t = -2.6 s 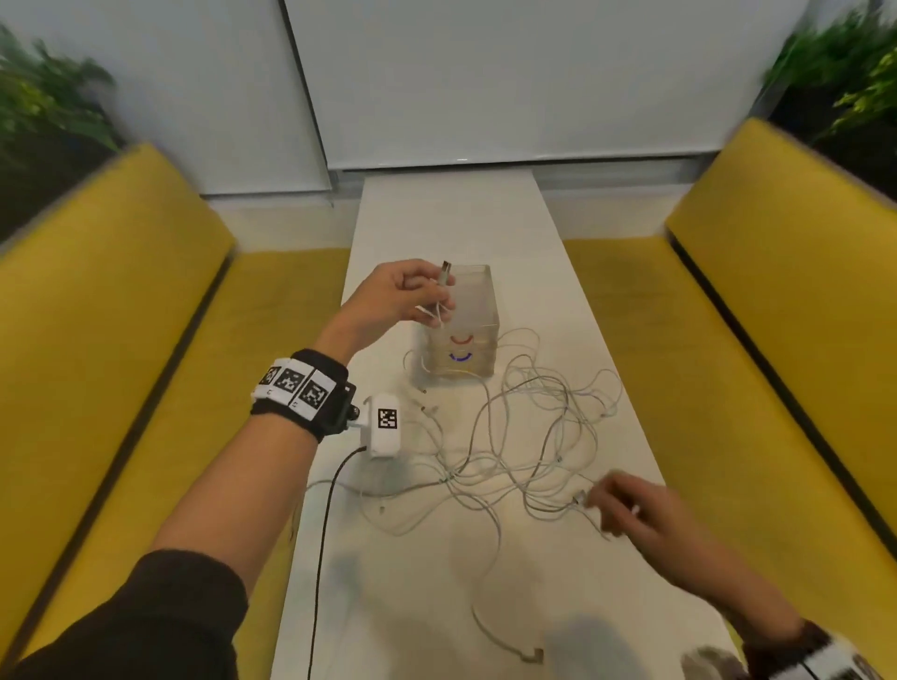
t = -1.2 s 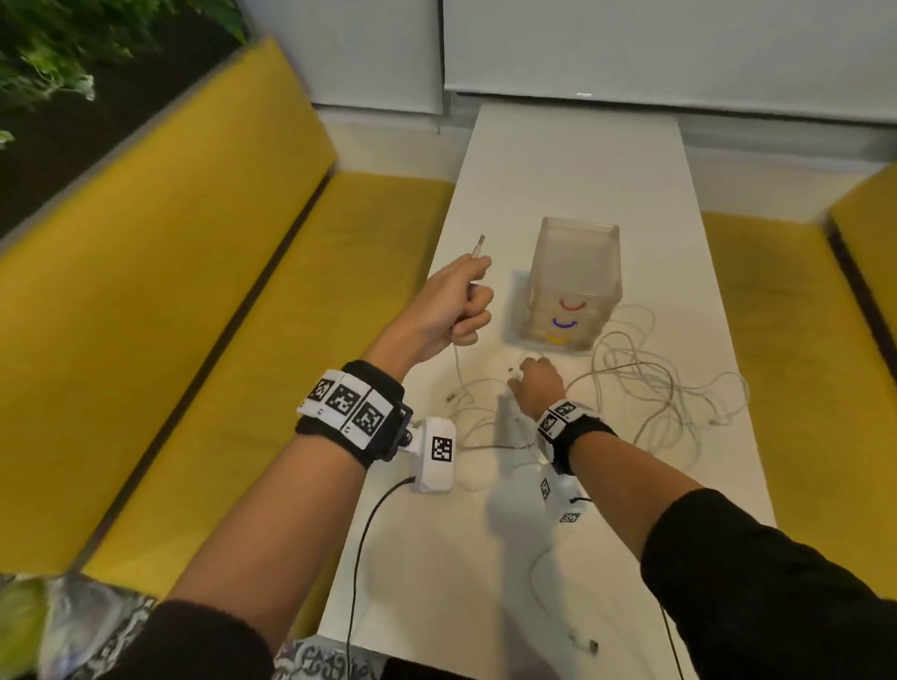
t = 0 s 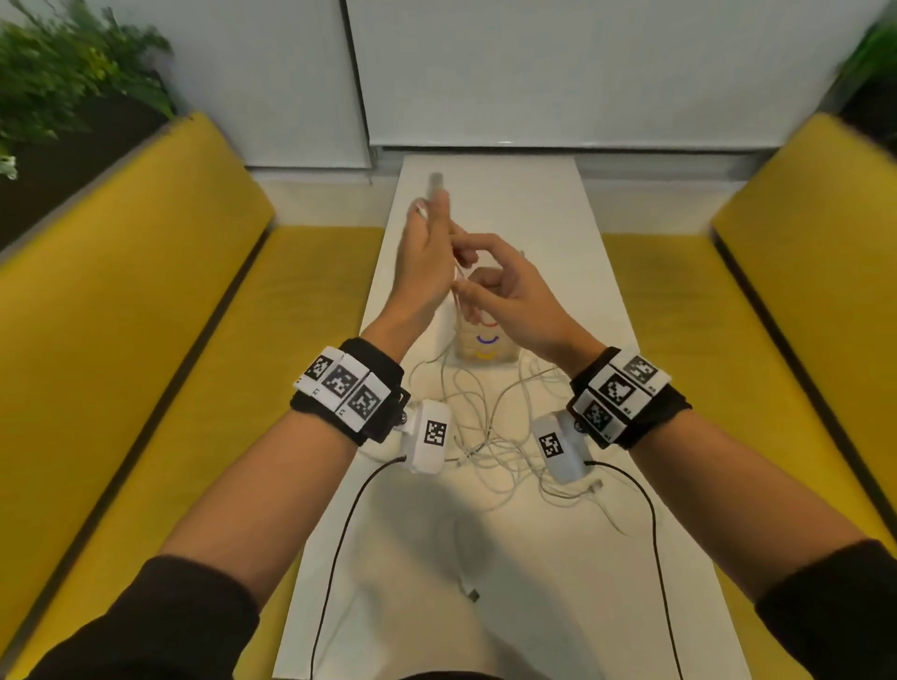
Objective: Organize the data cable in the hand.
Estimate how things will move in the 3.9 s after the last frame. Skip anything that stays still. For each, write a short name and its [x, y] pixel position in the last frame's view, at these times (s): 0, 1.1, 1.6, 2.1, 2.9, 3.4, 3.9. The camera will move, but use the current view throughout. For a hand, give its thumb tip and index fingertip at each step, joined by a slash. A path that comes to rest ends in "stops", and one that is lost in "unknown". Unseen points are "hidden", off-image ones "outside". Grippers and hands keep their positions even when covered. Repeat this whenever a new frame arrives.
bunch of white data cables: [488, 428] [473, 413] [484, 401] [456, 419] [482, 395] [519, 406] [493, 405]
left hand: [438, 191]/[459, 235] [392, 258]/[366, 259] [369, 347]/[363, 351] [380, 306]/[386, 331] [325, 128]/[351, 135] [541, 281]/[532, 285] [415, 145]/[427, 183]
right hand: [460, 283]/[454, 247] [459, 355]/[445, 360] [400, 417]/[401, 416] [404, 315]/[398, 309] [496, 309]/[530, 337] [518, 301]/[510, 320] [570, 288]/[566, 355]

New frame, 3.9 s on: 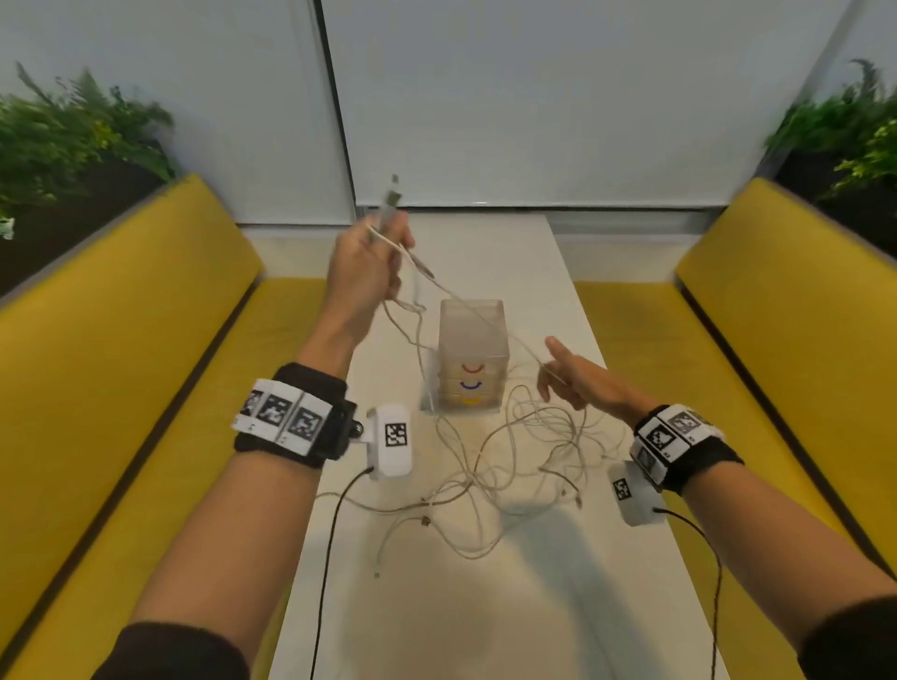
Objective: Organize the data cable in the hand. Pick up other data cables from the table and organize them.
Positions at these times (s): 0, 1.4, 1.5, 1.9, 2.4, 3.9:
bunch of white data cables: [476, 449] [455, 468] [451, 469] [457, 469] [460, 455] [479, 451]
left hand: [401, 215]/[411, 247] [368, 287]/[366, 299] [375, 295]/[386, 305] [374, 291]/[380, 271] [433, 313]/[417, 315] [488, 319]/[461, 352]
right hand: [544, 336]/[544, 398] [541, 476]/[541, 486] [539, 493]/[536, 490] [529, 484]/[531, 488] [476, 378]/[476, 379] [482, 330]/[479, 354]

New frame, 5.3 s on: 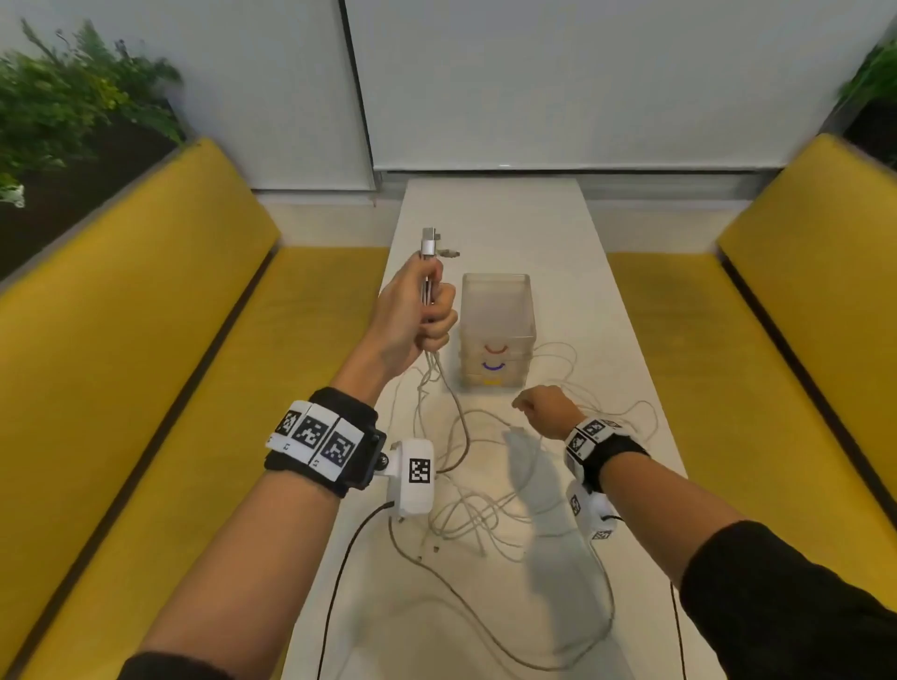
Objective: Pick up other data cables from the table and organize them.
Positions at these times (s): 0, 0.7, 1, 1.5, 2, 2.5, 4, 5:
bunch of white data cables: [465, 456] [458, 467] [494, 452] [504, 460] [498, 428] [522, 460] [488, 433] [481, 444]
left hand: [436, 270]/[432, 286] [464, 315]/[478, 303] [519, 298]/[505, 282] [525, 270]/[528, 276] [430, 173]/[442, 194] [508, 265]/[515, 281] [471, 262]/[463, 289] [473, 313]/[472, 323]
right hand: [530, 405]/[516, 406] [505, 356]/[496, 337] [510, 299]/[517, 262] [516, 279]/[503, 292] [526, 340]/[528, 373] [539, 315]/[530, 309] [560, 365]/[548, 351] [548, 355]/[556, 370]

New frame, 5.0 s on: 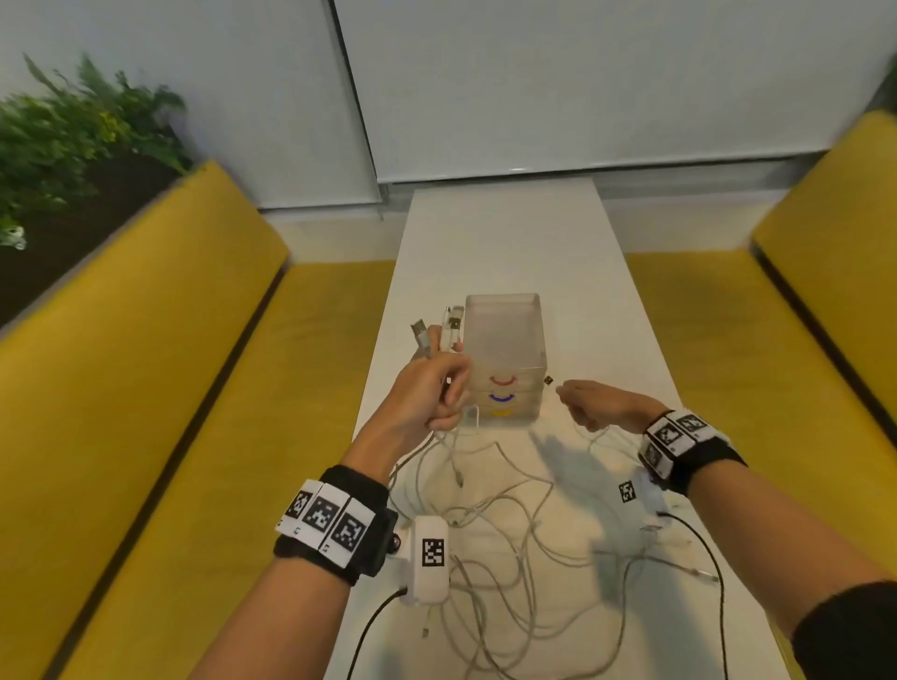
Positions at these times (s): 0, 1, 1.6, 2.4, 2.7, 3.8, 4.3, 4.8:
bunch of white data cables: [484, 502] [523, 535] [554, 536] [473, 512] [479, 522] [496, 509] [506, 510] [543, 531]
left hand: [466, 358]/[463, 373] [433, 281]/[478, 321] [576, 343]/[554, 388] [378, 222]/[358, 249] [429, 242]/[411, 281] [458, 339]/[447, 360] [503, 359]/[477, 369] [580, 341]/[588, 361]
right hand: [559, 390]/[569, 407] [543, 379]/[566, 406] [578, 371]/[577, 399] [648, 447]/[636, 496] [650, 477]/[627, 493] [608, 468]/[605, 480] [620, 410]/[613, 377] [571, 329]/[598, 277]

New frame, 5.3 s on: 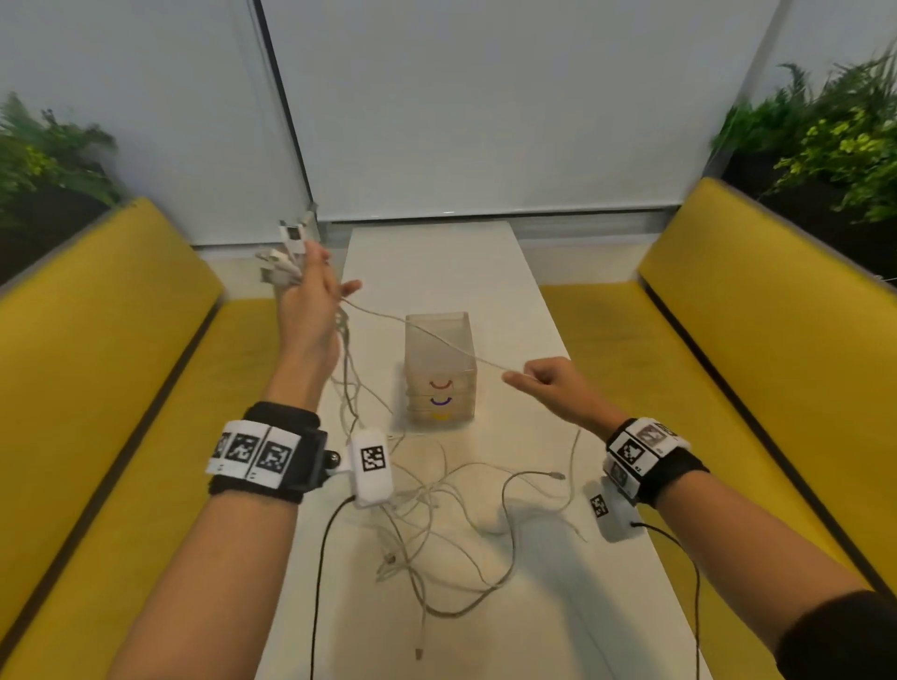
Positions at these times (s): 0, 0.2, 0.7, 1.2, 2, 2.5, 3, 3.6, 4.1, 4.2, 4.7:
bunch of white data cables: [413, 470] [395, 472] [419, 462] [468, 469] [453, 460] [415, 445] [404, 458] [378, 465] [389, 406] [391, 402] [421, 396]
left hand: [315, 244]/[339, 260] [277, 239]/[305, 252] [352, 244]/[370, 268] [466, 327]/[457, 323] [431, 280]/[437, 306] [323, 247]/[344, 273] [399, 293]/[387, 326] [351, 319]/[325, 332] [378, 236]/[371, 275] [388, 241]/[372, 273] [374, 253]/[372, 225]
right hand: [501, 375]/[544, 390] [557, 370]/[588, 387] [527, 366]/[538, 375] [485, 309]/[471, 303] [482, 357]/[490, 346] [546, 362]/[579, 391] [532, 438]/[548, 458] [515, 421]/[493, 424] [398, 351]/[389, 306] [389, 359]/[383, 337] [399, 347]/[401, 338]

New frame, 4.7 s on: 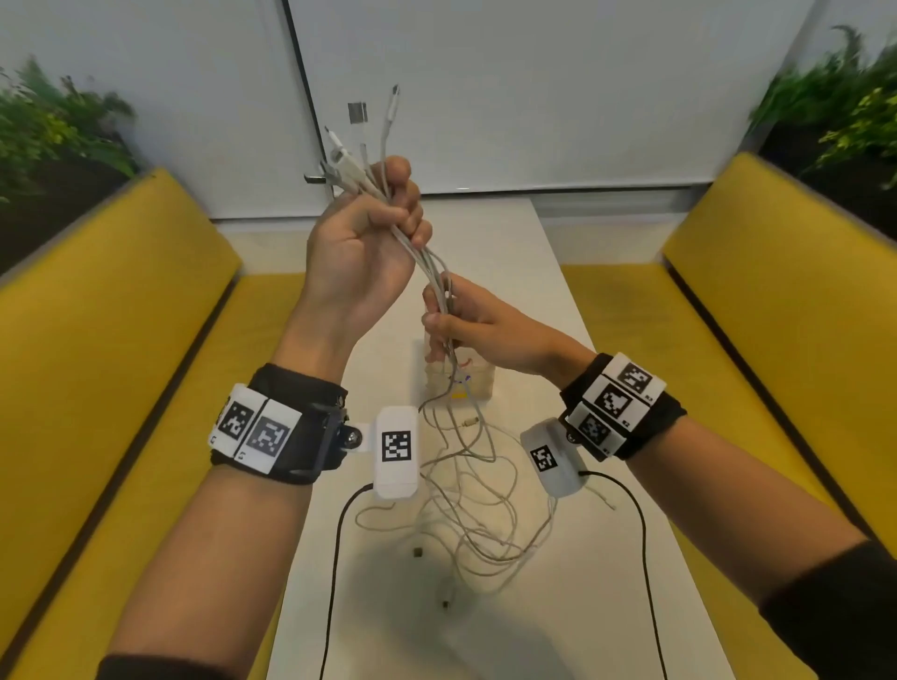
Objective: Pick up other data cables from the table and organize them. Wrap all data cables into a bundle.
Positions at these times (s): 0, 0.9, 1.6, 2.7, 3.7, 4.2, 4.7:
bunch of white data cables: [448, 372] [469, 377] [506, 403] [533, 380] [506, 371] [502, 384] [457, 390]
left hand: [405, 222]/[404, 191] [433, 202]/[425, 226] [516, 369]/[473, 380] [463, 345]/[482, 321] [426, 280]/[457, 276] [446, 302]/[460, 328] [395, 236]/[410, 282]
right hand: [425, 321]/[428, 313] [436, 305]/[451, 319] [461, 336]/[448, 339] [480, 322]/[473, 326] [468, 267]/[488, 293] [447, 304]/[456, 327] [414, 348]/[426, 368]

